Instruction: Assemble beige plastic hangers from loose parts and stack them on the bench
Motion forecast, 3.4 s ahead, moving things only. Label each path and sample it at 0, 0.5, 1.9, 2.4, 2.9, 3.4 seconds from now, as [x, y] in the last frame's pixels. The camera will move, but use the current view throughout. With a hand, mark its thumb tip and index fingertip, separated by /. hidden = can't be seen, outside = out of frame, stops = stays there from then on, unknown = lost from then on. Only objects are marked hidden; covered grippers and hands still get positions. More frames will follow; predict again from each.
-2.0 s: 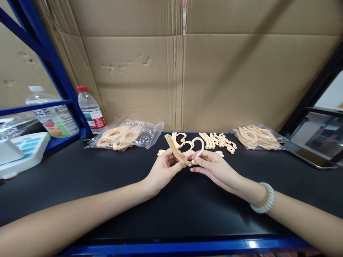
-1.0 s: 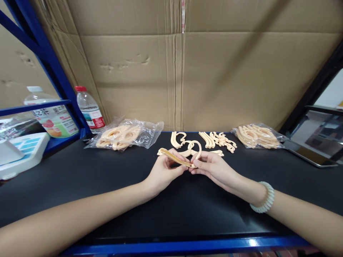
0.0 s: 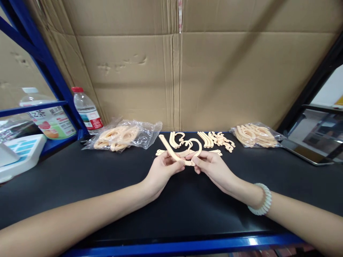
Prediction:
beige plastic hanger hook: [199, 143] [188, 144] stops
beige plastic hanger arm: [204, 138] [204, 137] [197, 138] [199, 143] [197, 150] [198, 146]
right hand: [189, 158]/[186, 160] [203, 142]/[199, 141] [195, 156]/[196, 150] [191, 163]/[191, 156] [190, 167]/[191, 161] [189, 164]/[197, 162]

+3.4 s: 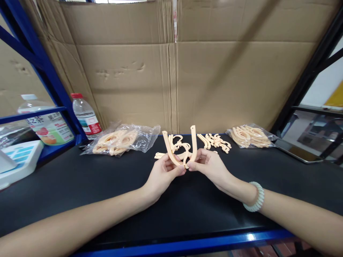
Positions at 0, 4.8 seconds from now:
beige plastic hanger arm: [170, 153] [173, 165]
beige plastic hanger arm: [195, 148] [203, 164]
left hand: [189, 168]/[182, 161] [169, 148]/[172, 146]
right hand: [186, 165]/[194, 163] [212, 212]/[208, 227]

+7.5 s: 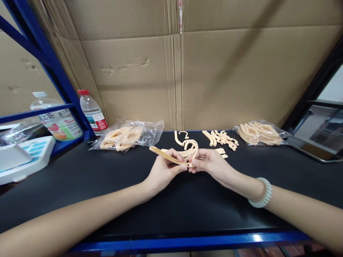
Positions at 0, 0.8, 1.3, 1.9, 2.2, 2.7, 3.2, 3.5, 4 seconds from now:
beige plastic hanger arm: [168, 157] [170, 153] [170, 151] stops
beige plastic hanger hook: [195, 144] [197, 144] [184, 143] [193, 142] [186, 141] [184, 142] [182, 149] [182, 150] [184, 147]
beige plastic hanger arm: [209, 137] [209, 137] [208, 136] [211, 136] [199, 131] [193, 136] [198, 142] [198, 145] [194, 144]
left hand: [191, 167]/[181, 163] [191, 164]/[182, 158] [191, 163]/[183, 158] [191, 161]/[187, 160] [189, 160]/[185, 157] [190, 162]/[186, 157] [192, 166]/[189, 160] [192, 167]/[190, 158] [192, 167]/[188, 164]
right hand: [188, 162]/[193, 164] [187, 162]/[192, 163] [205, 138]/[202, 138] [211, 133]/[208, 135] [208, 129]/[206, 133] [200, 152]/[196, 142] [193, 156]/[192, 152] [191, 158]/[191, 156] [192, 162]/[193, 160]

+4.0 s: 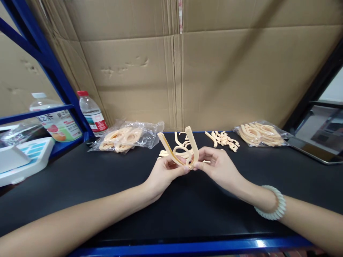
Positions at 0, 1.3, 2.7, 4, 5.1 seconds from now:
beige plastic hanger arm: [170, 152] [181, 163] [183, 165] [178, 165] [178, 165]
beige plastic hanger hook: [184, 149] [194, 145] stops
beige plastic hanger arm: [194, 146] [211, 161] stops
left hand: [192, 169]/[188, 166] [169, 159]/[167, 158] [169, 162]/[167, 165] [163, 152]/[151, 150] [165, 135]/[149, 149]
right hand: [192, 165]/[193, 162] [223, 161]/[224, 158] [221, 160]/[219, 153] [230, 130]/[232, 133] [230, 133]/[229, 132]

